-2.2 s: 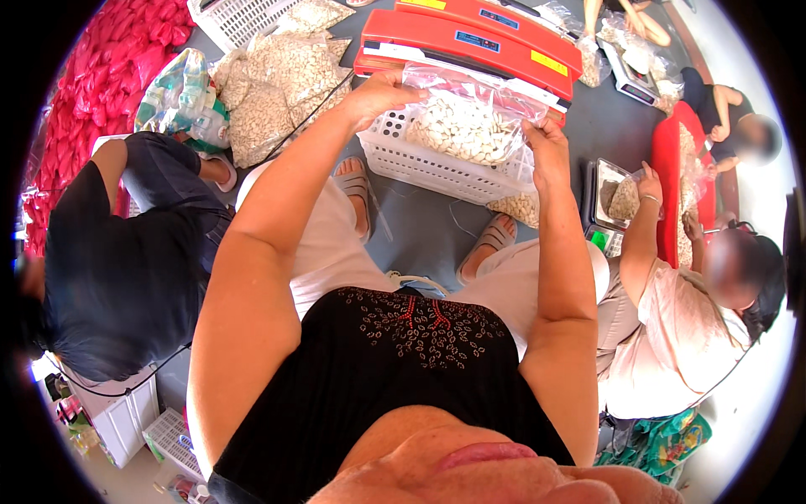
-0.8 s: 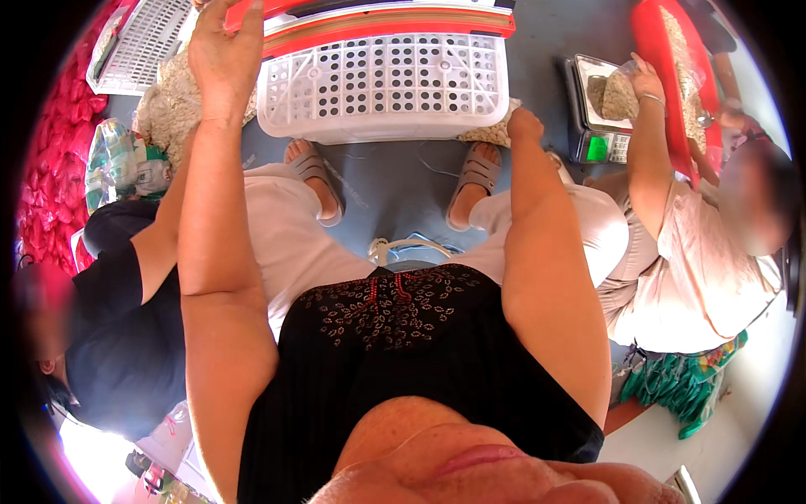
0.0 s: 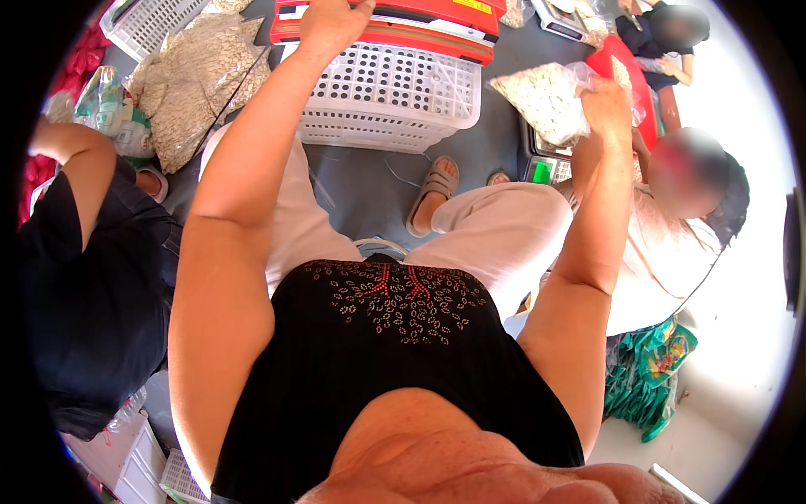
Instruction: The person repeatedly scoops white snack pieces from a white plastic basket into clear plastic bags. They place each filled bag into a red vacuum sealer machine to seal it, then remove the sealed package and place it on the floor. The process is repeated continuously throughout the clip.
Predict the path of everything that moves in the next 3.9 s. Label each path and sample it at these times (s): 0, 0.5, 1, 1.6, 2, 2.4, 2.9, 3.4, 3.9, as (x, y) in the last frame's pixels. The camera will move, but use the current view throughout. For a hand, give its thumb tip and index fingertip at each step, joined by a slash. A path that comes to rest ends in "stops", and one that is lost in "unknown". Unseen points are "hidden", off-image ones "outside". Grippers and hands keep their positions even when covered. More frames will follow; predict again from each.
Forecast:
clear bag of white snack pieces: (547, 101) (420, 68) (437, 73) (432, 56) (437, 49) (439, 46) (422, 54) (427, 57) (430, 58)
left hand: (370, 4)/(367, 4) (411, 38)/(415, 26) (402, 53)/(424, 43) (352, 27)/(358, 19) (377, 47)/(388, 39) (364, 34)/(361, 28) (347, 25)/(338, 19) (346, 21)/(344, 13) (346, 15)/(342, 22)
right hand: (581, 88)/(584, 84) (443, 52)/(445, 60) (459, 61)/(458, 65) (485, 46)/(491, 53) (497, 43)/(500, 40) (505, 40)/(508, 33) (537, 45)/(539, 32) (493, 46)/(488, 39) (516, 42)/(506, 38)

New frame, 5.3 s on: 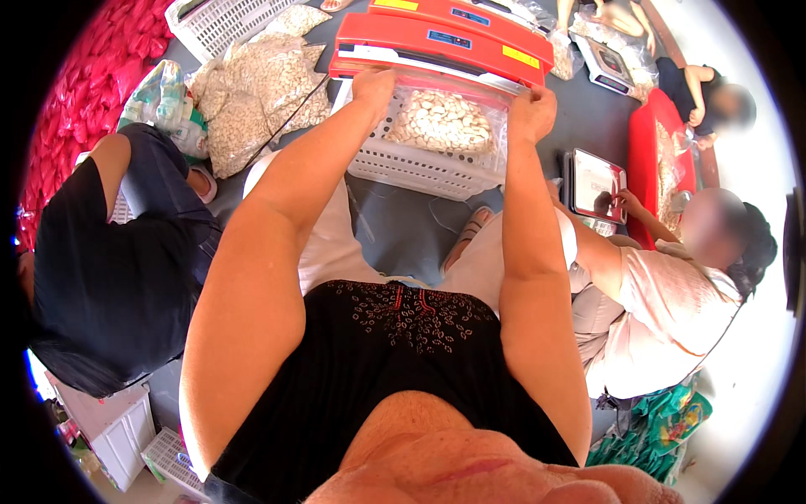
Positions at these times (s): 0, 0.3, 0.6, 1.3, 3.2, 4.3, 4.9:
clear bag of white snack pieces: (443, 117) (433, 116) (430, 115) (428, 115) (412, 61) hidden hidden
clear bag of white snack pieces: (603, 184) (603, 184) (603, 184) (603, 184) (603, 184) (519, 193) (579, 181)
left hand: (395, 73)/(395, 73) (394, 74)/(394, 75) (396, 72)/(392, 74) (395, 76)/(393, 80) (373, 16)/(374, 24) (384, 28)/(385, 24) (407, 42)/(402, 42)
right hand: (524, 93)/(531, 90) (474, 88)/(480, 69) (468, 95)/(473, 78) (466, 94)/(471, 84) (536, 111)/(532, 110) (534, 187)/(535, 188) (614, 162)/(613, 162)

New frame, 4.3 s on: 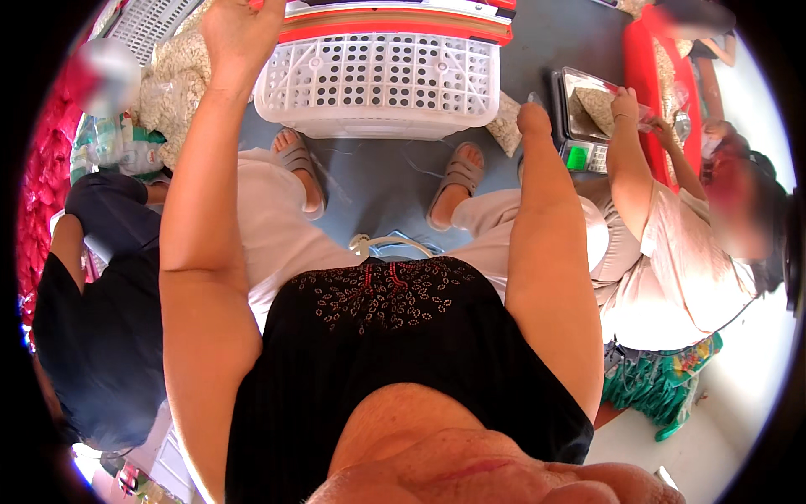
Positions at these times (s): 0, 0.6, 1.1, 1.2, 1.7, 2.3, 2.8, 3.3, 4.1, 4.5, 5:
clear bag of white snack pieces: (506, 123) (580, 124) (412, 56) (405, 63) (424, 74) (423, 62) (396, 49) (396, 57) (401, 50) (385, 62) (385, 62)
left hand: outside outside (364, 17)/(360, 17) (384, 24)/(378, 24) (447, 41)/(435, 37) (425, 18)/(398, 13) (298, 13)/(300, 14) (293, 17)/(297, 20) (319, 14)/(323, 10) (287, 5)/(303, 9) (317, 16)/(308, 29)
right hand: (523, 113)/(524, 115) (623, 105)/(622, 104) (494, 35)/(480, 25) (475, 42)/(464, 33) (453, 27)/(448, 35) (460, 24)/(460, 35) (523, 28)/(524, 27) (502, 41)/(492, 25) (513, 24)/(508, 22) (504, 19)/(495, 21) (469, 20)/(473, 33)

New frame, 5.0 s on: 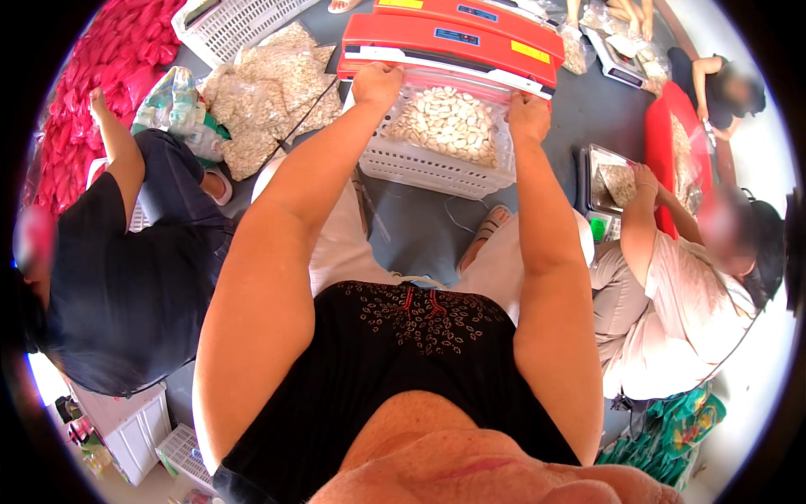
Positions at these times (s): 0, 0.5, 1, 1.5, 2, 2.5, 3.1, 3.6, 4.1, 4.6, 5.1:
clear bag of white snack pieces: (447, 118) (450, 117) (434, 114) (432, 117) (433, 115) (448, 117) (430, 108) hidden hidden hidden hidden
left hand: (401, 68)/(391, 77) (409, 65)/(410, 72) (403, 73)/(402, 77) (398, 76)/(401, 79) (403, 72)/(404, 77) (412, 80)/(412, 82) (384, 51)/(389, 52) (277, 27)/(266, 27) (406, 59)/(402, 56) (425, 65)/(420, 61) (432, 76)/(427, 72)
right hand: (515, 93)/(517, 105) (531, 94)/(536, 104) (467, 85)/(474, 65) (467, 91)/(471, 75) (467, 91)/(470, 76) (502, 101)/(506, 103) (507, 111)/(503, 109) (519, 111)/(514, 112) (515, 110)/(510, 114) (520, 102)/(515, 105) (523, 100)/(517, 103)

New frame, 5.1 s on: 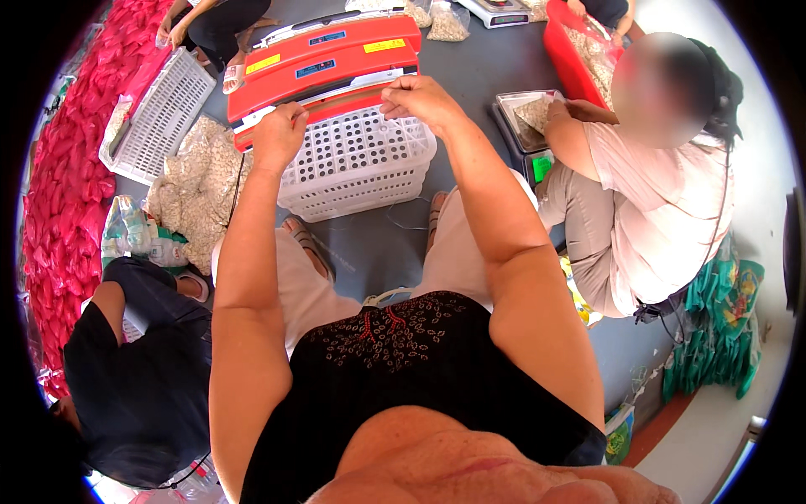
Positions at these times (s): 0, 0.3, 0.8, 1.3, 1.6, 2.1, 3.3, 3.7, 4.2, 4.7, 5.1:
clear bag of white snack pieces: (534, 113) (534, 113) (534, 113) (534, 113) (448, 178) (453, 173) (357, 137) (361, 136) (354, 136) stops
left hand: (306, 115)/(301, 113) (304, 117)/(299, 115) (317, 126)/(312, 124) (326, 130)/(321, 125) (333, 124)/(328, 119) (368, 106)/(363, 103) (344, 95)/(337, 106) (341, 101)/(346, 103) (325, 105)/(331, 106) (327, 106)/(329, 109) (321, 107)/(311, 116)
right hand: (386, 92)/(385, 97) (388, 81)/(384, 87) (405, 79)/(403, 84) (441, 93)/(444, 97) (444, 161)/(461, 154) (474, 158)/(477, 160) (372, 79)/(379, 100) (370, 74)/(377, 92) (348, 89)/(362, 98) (354, 105)/(368, 91) (373, 101)/(380, 103)

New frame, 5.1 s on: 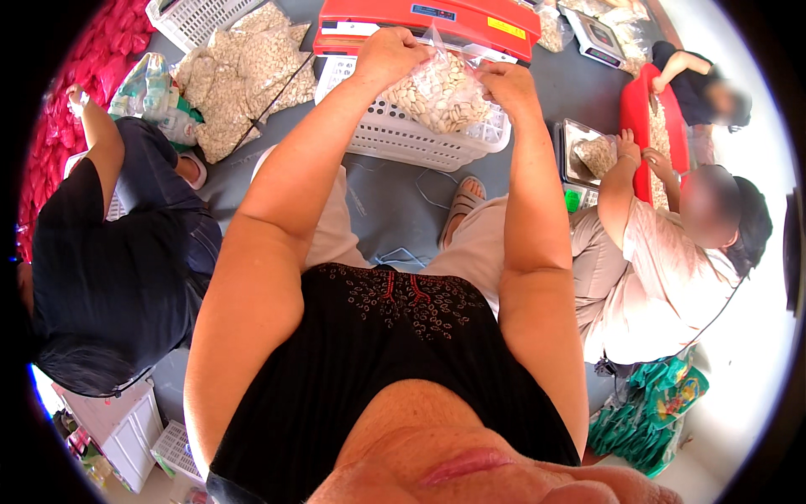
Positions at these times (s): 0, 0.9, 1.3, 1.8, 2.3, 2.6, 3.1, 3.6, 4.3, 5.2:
clear bag of white snack pieces: (441, 91) (446, 80) (446, 79) (451, 78) (442, 75) (429, 90) (427, 90) (429, 92) (412, 90) (414, 90)
left hand: (430, 54)/(413, 56) (386, 31)/(383, 36) (384, 32)/(387, 36) (391, 48)/(398, 42) (382, 23)/(389, 34) (379, 33)/(381, 46) (376, 44)/(369, 53) (377, 51)/(376, 51) (378, 50)/(375, 47) (384, 46)/(382, 47)
right hand: (478, 74)/(481, 78) (540, 74)/(537, 50) (519, 70)/(513, 66) (522, 67)/(514, 65) (532, 59)/(521, 60) (497, 60)/(492, 68) (493, 66)/(495, 75) (513, 73)/(511, 74) (449, 62)/(454, 44) (452, 63)/(451, 54)

